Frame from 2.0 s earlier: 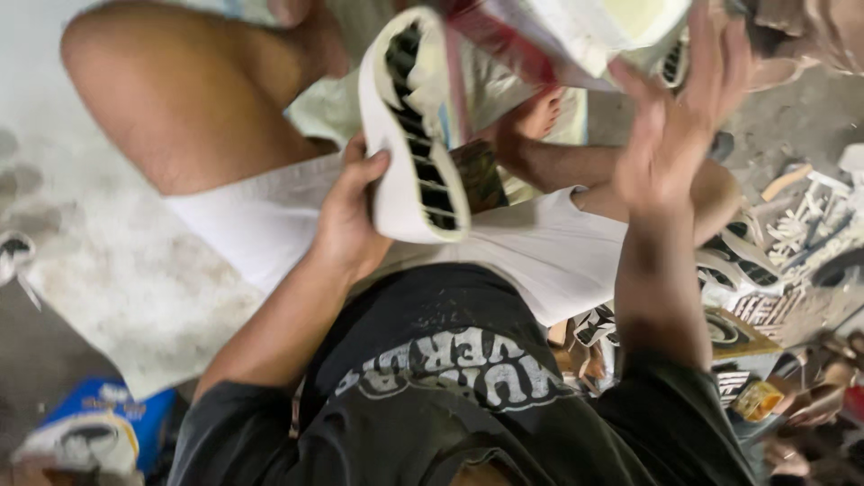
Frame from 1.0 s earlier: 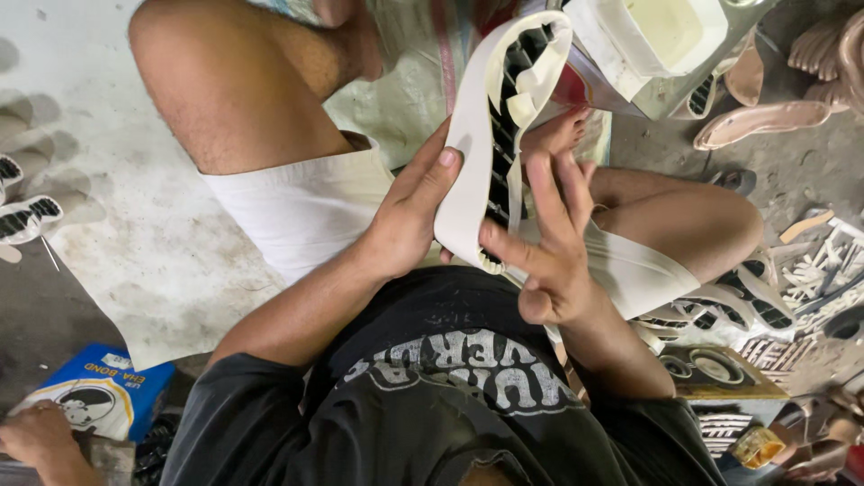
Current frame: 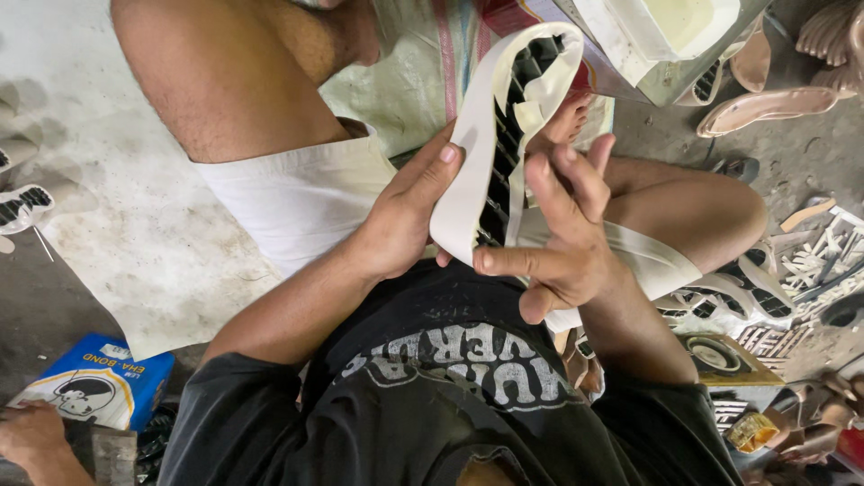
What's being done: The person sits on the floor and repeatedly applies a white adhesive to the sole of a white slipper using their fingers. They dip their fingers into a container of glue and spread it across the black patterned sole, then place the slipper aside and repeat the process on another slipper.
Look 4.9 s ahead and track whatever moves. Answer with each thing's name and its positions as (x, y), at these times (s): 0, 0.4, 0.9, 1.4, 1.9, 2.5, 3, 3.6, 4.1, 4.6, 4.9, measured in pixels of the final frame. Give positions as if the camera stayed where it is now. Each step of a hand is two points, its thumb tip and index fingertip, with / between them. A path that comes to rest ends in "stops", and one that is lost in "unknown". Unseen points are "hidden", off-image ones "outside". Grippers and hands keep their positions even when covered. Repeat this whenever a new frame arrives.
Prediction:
white wedge slipper sole with black ribbed underside: (502, 146) (454, 95) (409, 83) (479, 196) (489, 231) (482, 235) (481, 216) (420, 180) (477, 193) (500, 219) (495, 206)
left hand: (449, 146)/(479, 117) (455, 156)/(397, 58) (403, 142)/(371, 41) (398, 97)/(486, 61) (437, 135)/(507, 86) (439, 116)/(513, 94) (407, 105)/(497, 68) (405, 119)/(452, 119) (454, 139)/(480, 100) (480, 162)/(499, 109) (468, 155)/(486, 99)
right hand: (541, 325)/(481, 249) (734, 94)/(687, 69) (720, 77)/(691, 89) (646, 280)/(586, 119) (566, 253)/(552, 104) (542, 279)/(497, 157) (536, 273)/(506, 125) (738, 19)/(696, 4) (713, 137)/(777, 113) (583, 231)/(534, 139) (554, 270)/(502, 191)

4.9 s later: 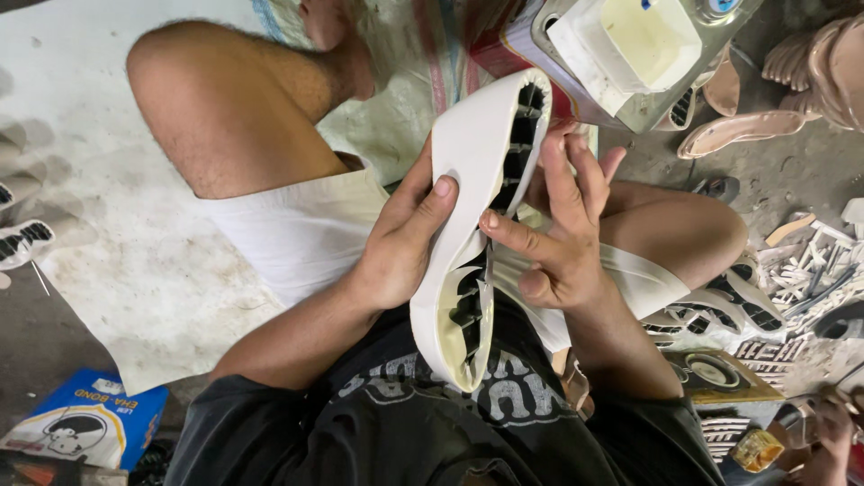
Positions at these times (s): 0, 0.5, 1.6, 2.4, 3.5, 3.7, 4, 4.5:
white wedge slipper sole with black ribbed underside: (475, 227) (477, 214) (439, 205) (488, 167) (499, 177) (472, 168) (454, 130) (490, 141)
left hand: (447, 180)/(464, 126) (447, 178)/(452, 113) (415, 162)/(473, 181) (448, 179)/(445, 116) (458, 191)/(453, 123) (433, 187)/(454, 148) (395, 144)/(458, 138) (420, 157)/(455, 114)
right hand: (532, 288)/(482, 212) (503, 333)/(461, 245) (694, 79)/(653, 47) (550, 281)/(489, 211) (515, 327)/(477, 228) (630, 175)/(597, 107) (685, 47)/(659, 48) (601, 252)/(532, 183)

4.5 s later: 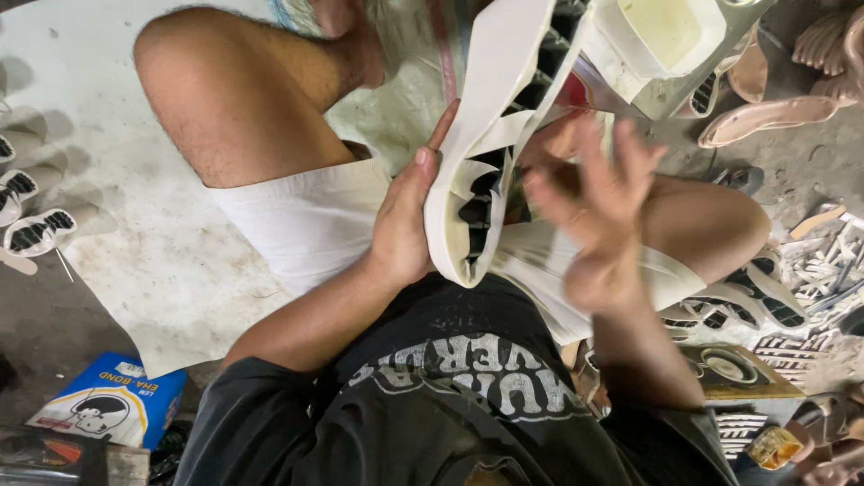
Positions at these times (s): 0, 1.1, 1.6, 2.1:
white wedge slipper sole with black ribbed underside: (495, 132) (517, 137) (476, 132) (481, 130)
left hand: (423, 148)/(460, 105) (433, 162)/(477, 121) (404, 167)/(428, 108) (405, 165)/(435, 109)
right hand: (607, 246)/(537, 175) (514, 339)/(456, 252) (516, 304)/(470, 194) (509, 275)/(491, 154)

